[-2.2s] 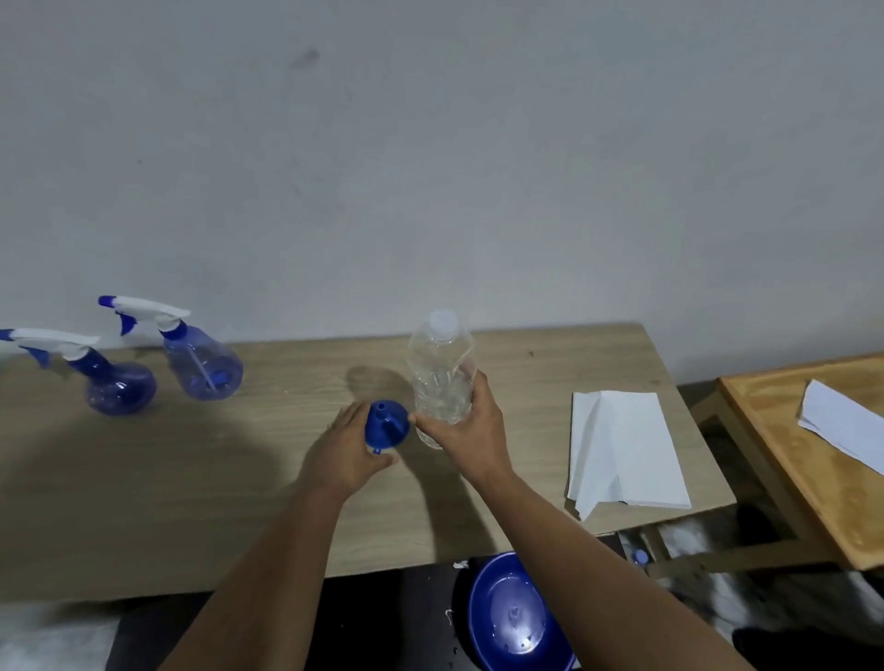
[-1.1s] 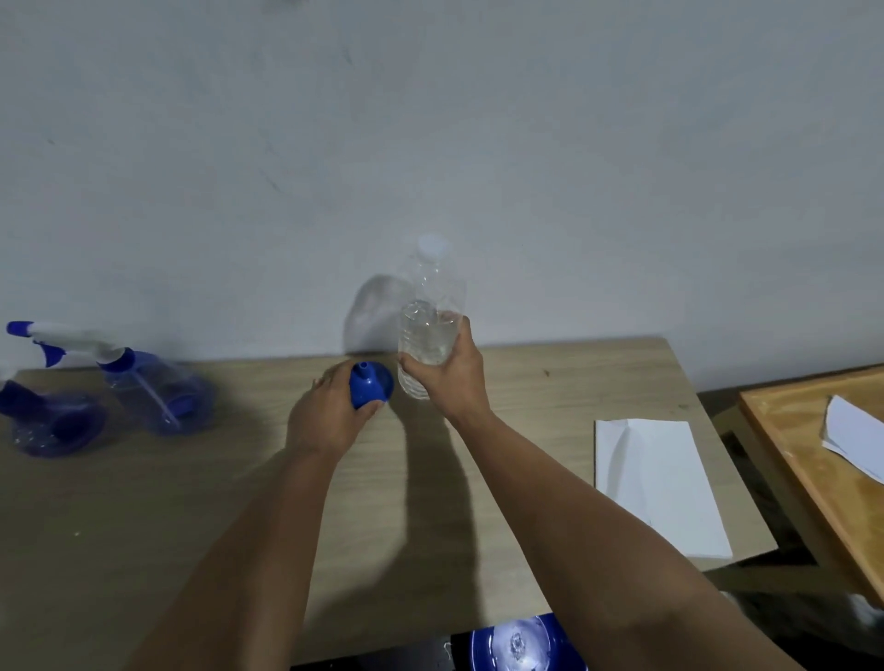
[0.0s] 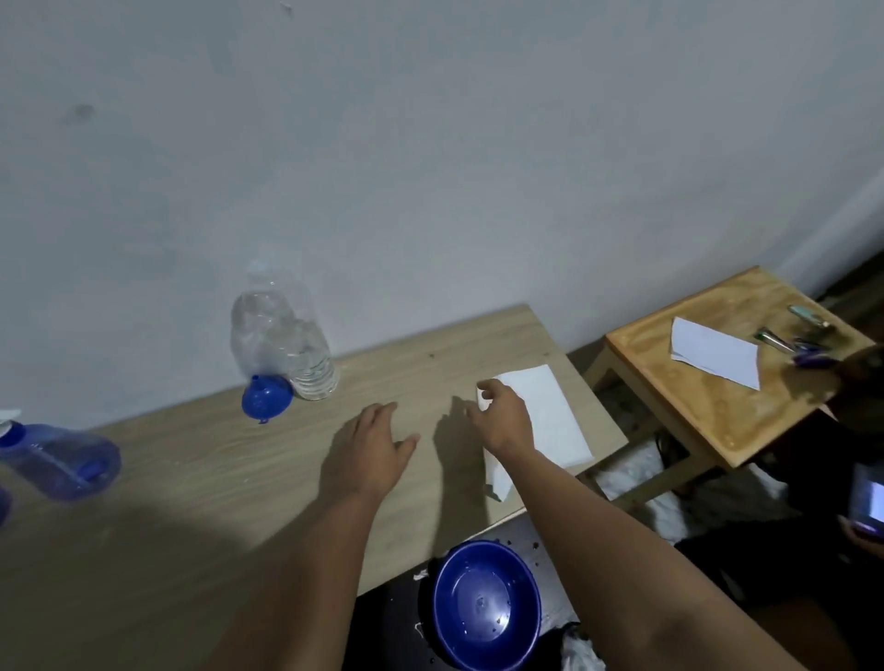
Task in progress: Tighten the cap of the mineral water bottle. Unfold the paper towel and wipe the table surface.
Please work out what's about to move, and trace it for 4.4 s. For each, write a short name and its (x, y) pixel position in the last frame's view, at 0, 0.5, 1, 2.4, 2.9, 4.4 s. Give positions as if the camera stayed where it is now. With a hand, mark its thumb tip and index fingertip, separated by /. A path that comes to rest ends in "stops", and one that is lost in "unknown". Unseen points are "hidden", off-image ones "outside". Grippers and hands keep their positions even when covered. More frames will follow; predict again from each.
white paper towel sheet: (525, 422) (512, 426) (519, 429) (347, 457) (229, 491) (110, 572)
left hand: (415, 435)/(393, 405) (522, 445)/(512, 414) (521, 441)/(508, 417) (332, 451)/(288, 433) (138, 542)/(128, 524) outside
right hand: (469, 403)/(479, 385) (540, 402)/(544, 389) (548, 405)/(551, 392) (353, 432)/(364, 407) (209, 490)/(210, 477) (55, 560)/(15, 554)

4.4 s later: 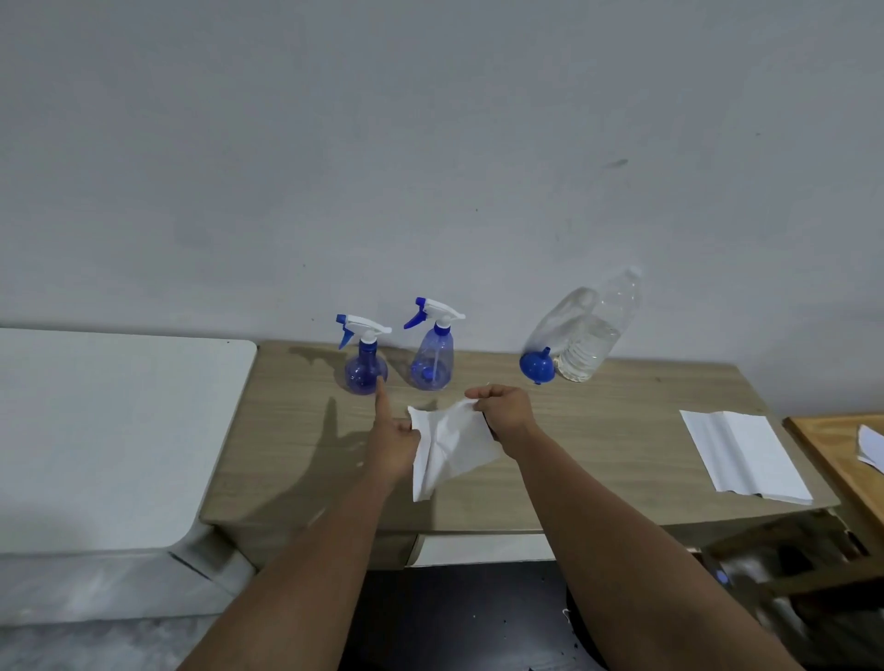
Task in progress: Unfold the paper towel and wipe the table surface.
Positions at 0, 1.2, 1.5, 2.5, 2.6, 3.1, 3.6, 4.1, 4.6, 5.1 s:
white paper towel sheet: (450, 443) (307, 436) (299, 432) (309, 436) (314, 437) (364, 441) (422, 438) (475, 426) (535, 423) (615, 433)
left hand: (418, 434)/(385, 380) (271, 428)/(269, 412) (278, 431)/(274, 403) (292, 438)/(288, 412) (298, 440)/(292, 413) (352, 444)/(342, 416) (410, 439)/(394, 416) (472, 430)/(449, 413) (531, 426)/(510, 408) (608, 433)/(590, 411)
right hand: (481, 411)/(465, 398) (346, 422)/(351, 404) (297, 433)/(328, 397) (308, 437)/(337, 400) (318, 438)/(342, 402) (372, 442)/(389, 408) (430, 437)/(440, 405) (483, 424)/(487, 392) (547, 422)/(552, 394) (629, 433)/(635, 409)

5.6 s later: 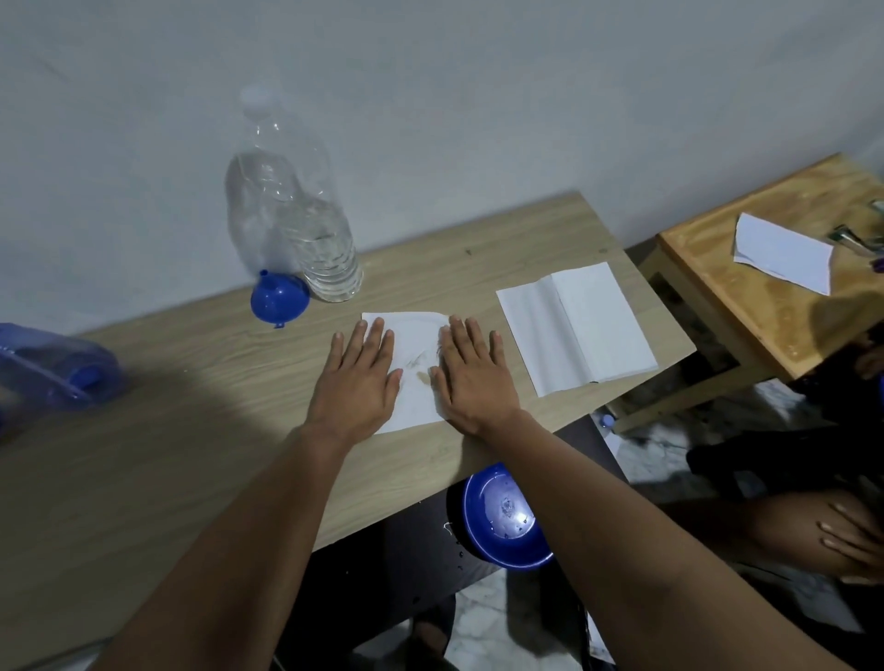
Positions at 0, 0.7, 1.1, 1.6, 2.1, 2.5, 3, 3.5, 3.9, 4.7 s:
white paper towel sheet: (413, 371) (387, 406) (248, 452) (27, 538) outside outside outside (288, 523) (408, 413) (416, 365)
left hand: (396, 370)/(383, 334) (369, 420)/(362, 377) (224, 465)/(221, 418) outside outside outside outside (262, 546)/(255, 492) (391, 423)/(376, 383) (402, 382)/(384, 345)
right hand: (437, 367)/(448, 327) (410, 405)/(427, 366) (262, 445)/(297, 398) (39, 531)/(92, 470) outside outside (3, 659)/(35, 583) (313, 523)/(330, 473) (434, 404)/(436, 363) (444, 379)/(437, 341)

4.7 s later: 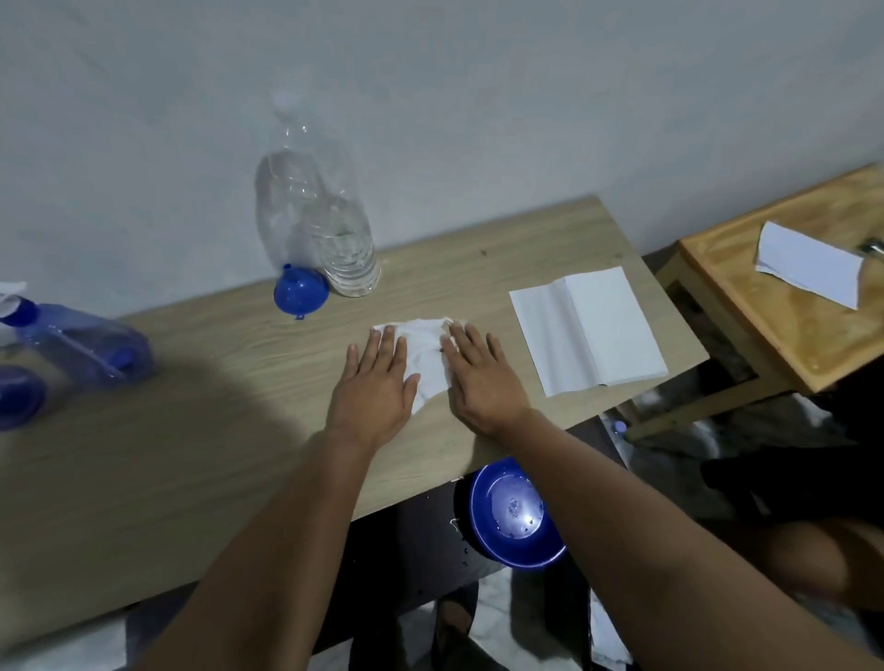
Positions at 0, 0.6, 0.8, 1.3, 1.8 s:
white paper towel sheet: (427, 360) (493, 563) (543, 659) outside outside
left hand: (413, 375)/(397, 339) (467, 572)/(468, 559) (531, 646)/(530, 615) outside outside/(704, 645)
right hand: (453, 374)/(449, 338) (527, 579)/(508, 556) outside outside outside

